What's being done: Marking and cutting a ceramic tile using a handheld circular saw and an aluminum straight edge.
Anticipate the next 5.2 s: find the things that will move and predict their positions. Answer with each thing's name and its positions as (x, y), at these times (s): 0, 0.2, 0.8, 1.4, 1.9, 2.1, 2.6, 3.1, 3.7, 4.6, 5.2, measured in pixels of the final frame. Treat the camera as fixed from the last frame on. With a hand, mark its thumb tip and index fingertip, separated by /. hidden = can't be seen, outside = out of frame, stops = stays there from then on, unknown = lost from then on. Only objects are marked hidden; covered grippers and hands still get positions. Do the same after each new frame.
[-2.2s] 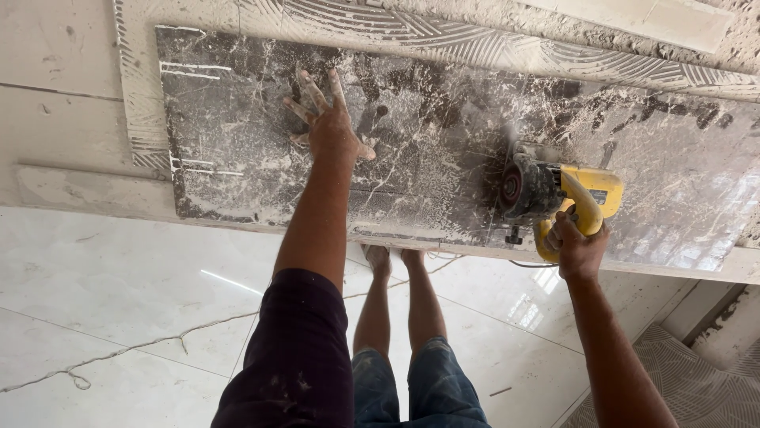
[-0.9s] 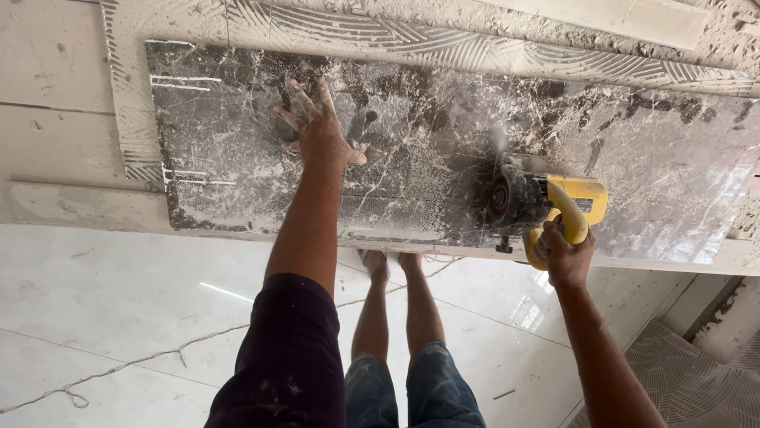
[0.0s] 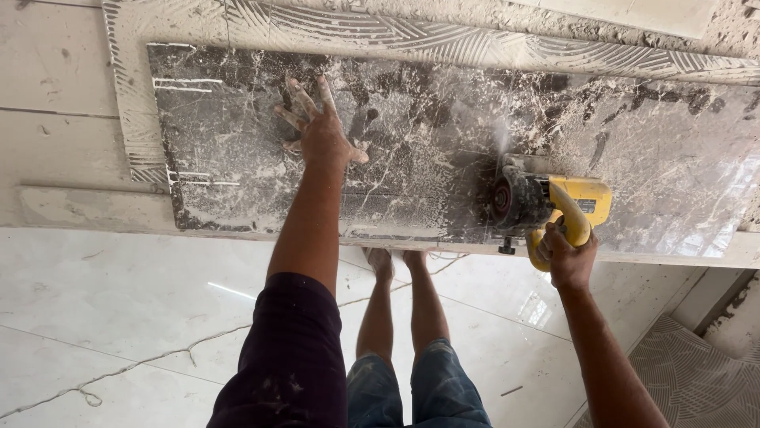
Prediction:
yellow handheld circular saw: (549, 204) (548, 205) (547, 209) (546, 213) (545, 216) (545, 217) (543, 220) (542, 224) (541, 229) (539, 236) (537, 238)
right hand: (549, 227)/(556, 227) (548, 229)/(556, 228) (547, 233)/(554, 233) (546, 237)/(553, 235) (545, 240)/(551, 240) (544, 241)/(550, 241) (543, 246)/(548, 244) (540, 249)/(547, 247) (540, 254)/(546, 252) (539, 261)/(544, 260) (536, 263)/(542, 261)

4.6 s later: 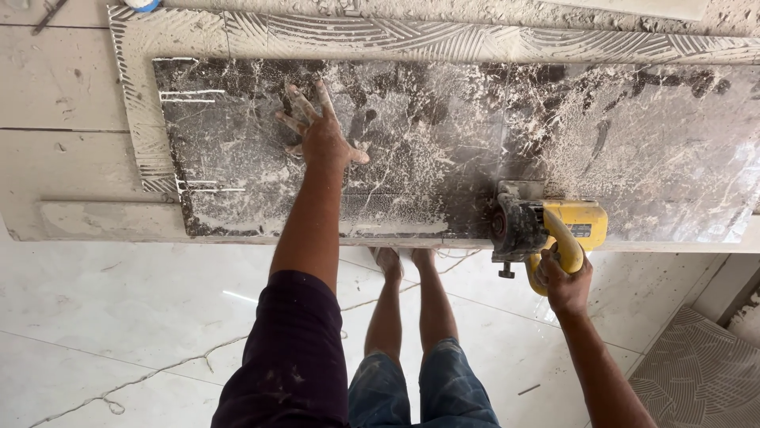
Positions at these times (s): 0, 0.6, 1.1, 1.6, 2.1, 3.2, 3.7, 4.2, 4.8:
yellow handheld circular saw: (545, 228) (543, 229) (544, 232) (547, 235) (594, 231) (619, 140) (597, 134) (603, 127) (603, 127)
right hand: (545, 253)/(550, 251) (542, 255)/(548, 253) (541, 259)/(547, 256) (541, 262)/(545, 256) (587, 245)/(591, 244) (594, 101)/(579, 109) (599, 85)/(583, 103) (526, 261)/(531, 248) (371, 227)/(371, 227)

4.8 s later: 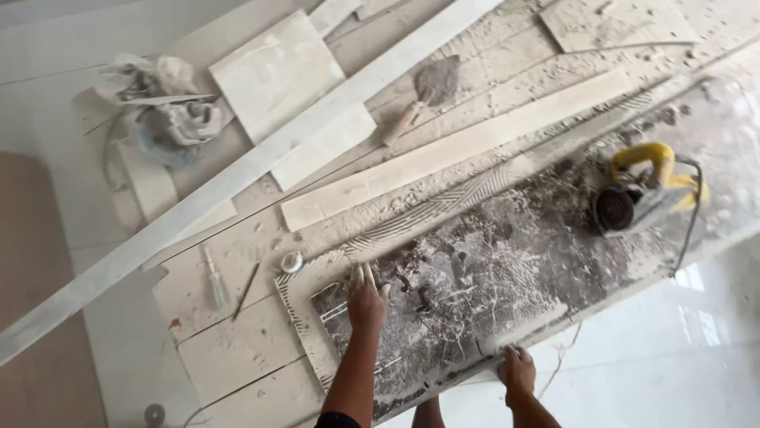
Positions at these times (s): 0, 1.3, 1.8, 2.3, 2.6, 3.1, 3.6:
dark marbled ceramic tile piece: (442, 303) (448, 331) (442, 330) (456, 312) (453, 309) (447, 304) (455, 302)
left hand: (389, 285)/(365, 261) (367, 336)/(345, 337) (384, 391)/(382, 401) (423, 392)/(403, 407) (423, 389)/(406, 414) (423, 389)/(406, 411) (376, 339)/(364, 344)
right hand: (507, 347)/(505, 346) (512, 359)/(519, 357) (500, 298)/(502, 289) (510, 276)/(502, 264) (510, 281)/(503, 262) (532, 312)/(530, 291) (575, 380)/(575, 373)

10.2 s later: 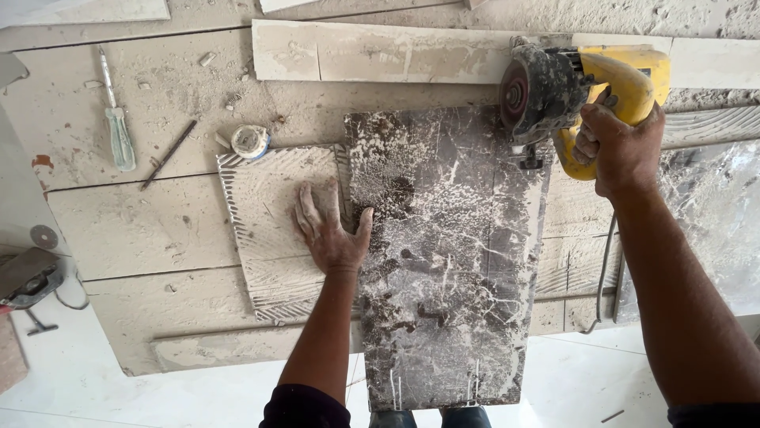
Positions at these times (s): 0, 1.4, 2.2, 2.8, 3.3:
yellow handheld circular saw: (582, 97) (578, 106) (576, 114) (577, 120) (576, 125)
right hand: (589, 108)/(599, 109) (584, 117)/(592, 119) (585, 127)/(595, 129) (584, 135)/(595, 136) (584, 139)/(592, 138)

